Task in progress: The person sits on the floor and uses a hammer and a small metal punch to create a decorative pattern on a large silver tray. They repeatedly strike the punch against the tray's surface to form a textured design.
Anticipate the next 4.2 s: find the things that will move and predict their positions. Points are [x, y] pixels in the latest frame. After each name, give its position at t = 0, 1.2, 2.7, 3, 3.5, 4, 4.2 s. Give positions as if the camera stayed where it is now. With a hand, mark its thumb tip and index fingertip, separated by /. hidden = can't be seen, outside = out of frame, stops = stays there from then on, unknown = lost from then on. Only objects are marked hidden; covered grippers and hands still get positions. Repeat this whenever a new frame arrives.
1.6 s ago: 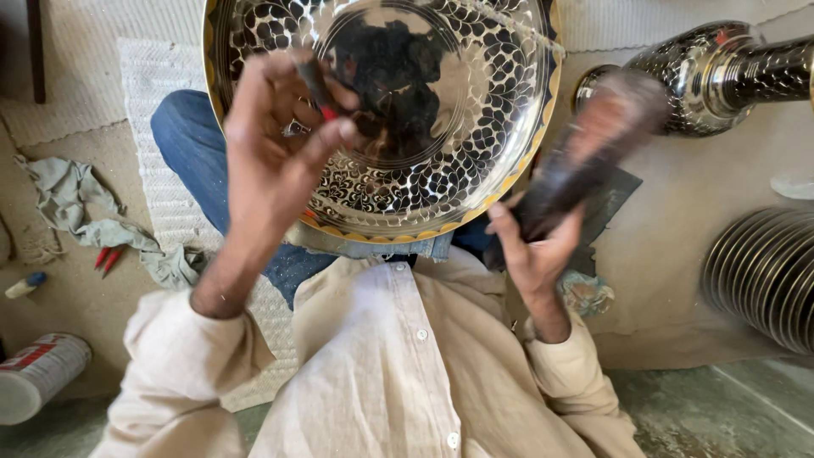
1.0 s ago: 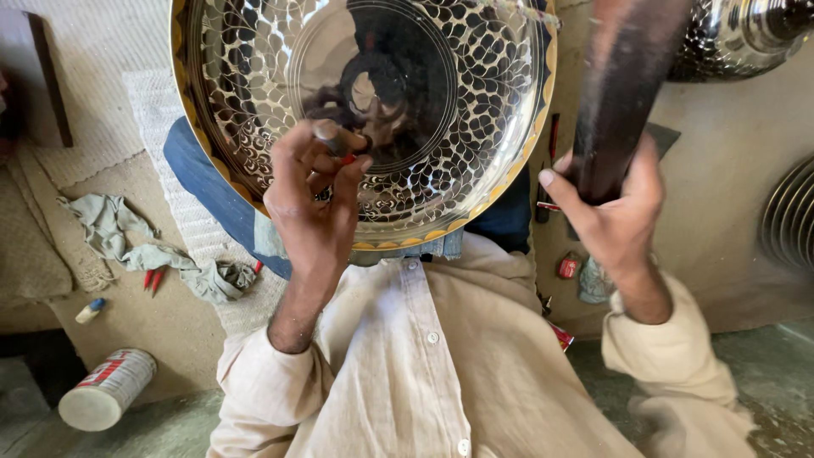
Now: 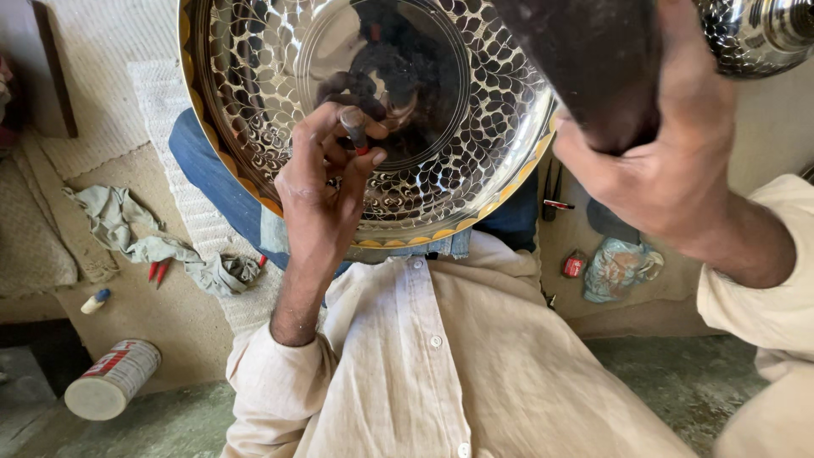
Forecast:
small metal punch with red band: [356, 132] [362, 131] [357, 139] [339, 132] [379, 169] [372, 167] [380, 171]
dark wooden mallet stick: [591, 57] [491, 65] [453, 69] [517, 92] [620, 117] [520, 135] [531, 116]
large engraved silver tray: [375, 79] [377, 79] [379, 82] [384, 77] [387, 70] [385, 65] [381, 63]
left hand: [369, 149]/[345, 106] [374, 155]/[352, 122] [373, 154]/[354, 133] [370, 151]/[332, 110] [394, 191]/[368, 139] [393, 188]/[358, 137] [393, 191]/[365, 136]
right hand: [550, 105]/[522, 66] [538, 103]/[488, 49] [544, 106]/[480, 38] [547, 149]/[582, 94] [546, 198]/[583, 167] [554, 173]/[520, 103] [556, 134]/[505, 92]

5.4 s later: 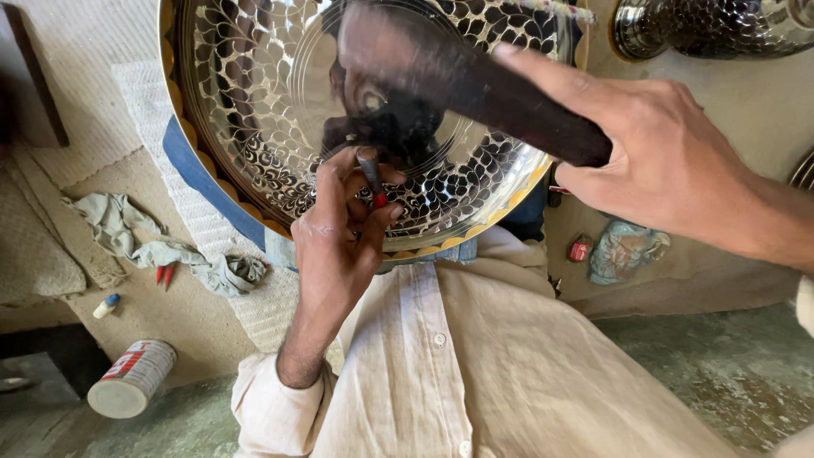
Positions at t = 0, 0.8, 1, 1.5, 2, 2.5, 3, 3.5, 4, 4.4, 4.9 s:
small metal punch with red band: [374, 182] [376, 183] [377, 186] [369, 180] [392, 180] [397, 179] [399, 182] [399, 182] [388, 177] stops
dark wooden mallet stick: [509, 102] [507, 124] [532, 141] [516, 138] [530, 139] [538, 137] [536, 162] [532, 126] [541, 135] [553, 146] [524, 132]
left hand: [391, 208]/[360, 153] [388, 208]/[363, 151] [386, 205]/[363, 153] [386, 199]/[357, 148] [397, 209]/[386, 153] [398, 208]/[392, 149] [393, 211]/[398, 153] [392, 208]/[402, 153] [397, 204]/[389, 158] stops
right hand: [559, 161]/[502, 45] [569, 153]/[494, 79] [577, 159]/[507, 116] [580, 171]/[509, 101] [583, 188]/[556, 118] [574, 197]/[559, 98] [583, 190]/[529, 128] [580, 184]/[563, 98] [587, 179]/[580, 91] [615, 158]/[563, 115] [583, 188]/[541, 126]

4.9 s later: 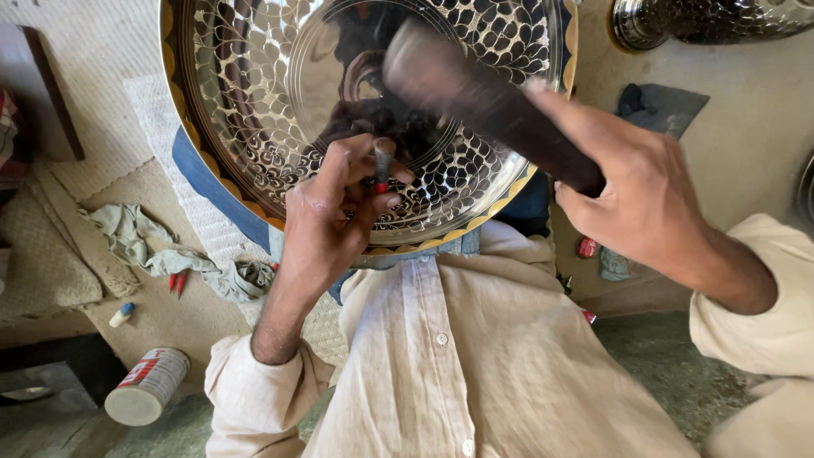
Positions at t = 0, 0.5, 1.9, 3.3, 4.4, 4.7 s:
dark wooden mallet stick: [515, 117] [526, 150] [528, 139] [531, 152] [543, 151] [526, 118]
right hand: [579, 172]/[530, 109] [574, 160]/[512, 108] [581, 171]/[532, 103] [581, 183]/[519, 115] [586, 168]/[520, 114] [575, 171]/[553, 75]

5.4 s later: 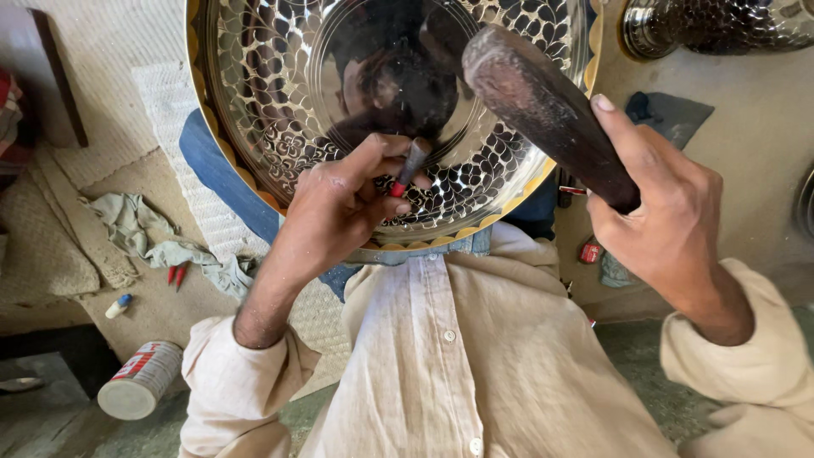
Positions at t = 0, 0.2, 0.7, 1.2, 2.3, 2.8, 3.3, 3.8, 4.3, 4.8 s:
small metal punch with red band: [410, 169] [413, 167] [412, 175] [414, 172] [410, 170] [410, 167] [389, 161] [407, 166] stops
dark wooden mallet stick: [568, 131] [670, 119] [523, 178] [549, 146] [533, 167] [520, 166] [613, 127] [555, 113] [520, 100] [521, 103]
large engraved silver tray: [394, 76] [395, 76] [398, 78] [398, 76] [401, 76] [397, 76] [377, 77] [373, 92] stops
left hand: [404, 202]/[409, 146] [404, 201]/[413, 145] [407, 204]/[414, 146] [409, 203]/[422, 149] [411, 201]/[420, 152] [400, 188]/[407, 150] [407, 174]/[375, 130] [414, 186]/[394, 140] stops
right hand: [602, 180]/[608, 100] [573, 198]/[659, 101] [571, 223]/[536, 143] [559, 213]/[575, 110] [579, 210]/[556, 128] [577, 214]/[544, 138] [534, 183]/[588, 142] [592, 140]/[616, 95] [586, 143]/[547, 72] [575, 152]/[546, 55]

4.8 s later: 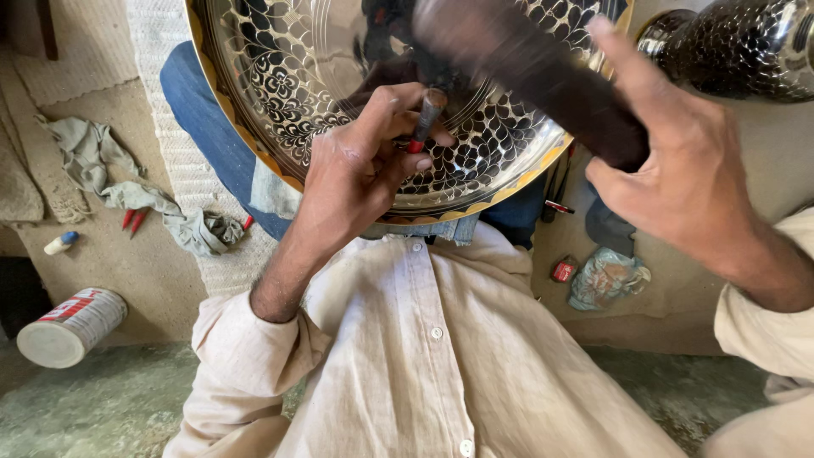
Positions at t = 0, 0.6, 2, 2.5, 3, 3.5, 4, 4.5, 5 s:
small metal punch with red band: [425, 125] [428, 124] [419, 110] [423, 114] [429, 112] [434, 110] [435, 114] [439, 114] [418, 80]
dark wooden mallet stick: [560, 83] [568, 76] [571, 80] [579, 82] [565, 80] [586, 72] [567, 76] [576, 75] [701, 132]
large engraved silver tray: [407, 38] [412, 36] [415, 38] [413, 43] [414, 43] [417, 41] [415, 43] [419, 42] [435, 49]
left hand: [424, 150]/[422, 91] [424, 152]/[429, 91] [424, 141]/[418, 81] [430, 142]/[429, 88] [427, 139]/[428, 83] [428, 138]/[433, 81] [417, 138]/[437, 81] [418, 137]/[443, 84] [430, 120]/[421, 55]
right hand: [597, 148]/[606, 29] [607, 140]/[612, 39] [621, 115]/[619, 39] [614, 150]/[638, 67] [605, 133]/[610, 46] [607, 133]/[622, 40] [611, 132]/[626, 36] [610, 132]/[607, 32] [576, 173]/[704, 127]

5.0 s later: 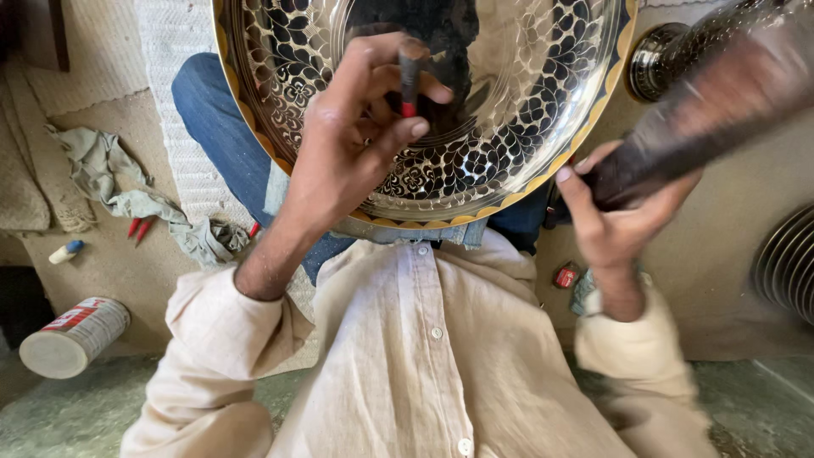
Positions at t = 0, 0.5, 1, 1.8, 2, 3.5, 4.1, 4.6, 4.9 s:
small metal punch with red band: [408, 84] [448, 105] [450, 107] [453, 107] [453, 107] [452, 107] [453, 117] [461, 117] [458, 122]
dark wooden mallet stick: [687, 127] [665, 125] [672, 112] [612, 94] [632, 90] [623, 86] [703, 124] [565, 95] [577, 99]
left hand: [421, 122]/[409, 60] [445, 137]/[449, 75] [451, 133]/[452, 88] [447, 134]/[453, 84] [446, 135]/[453, 85] [447, 132]/[453, 82] [444, 143]/[462, 85] [446, 141]/[463, 91] [448, 143]/[468, 91]
right hand: [568, 171]/[690, 122] [579, 184]/[651, 137] [613, 149]/[668, 84] [601, 136]/[625, 72] [603, 138]/[642, 59] [612, 143]/[652, 58] [605, 156]/[733, 87] [592, 156]/[603, 88] [589, 156]/[617, 91]

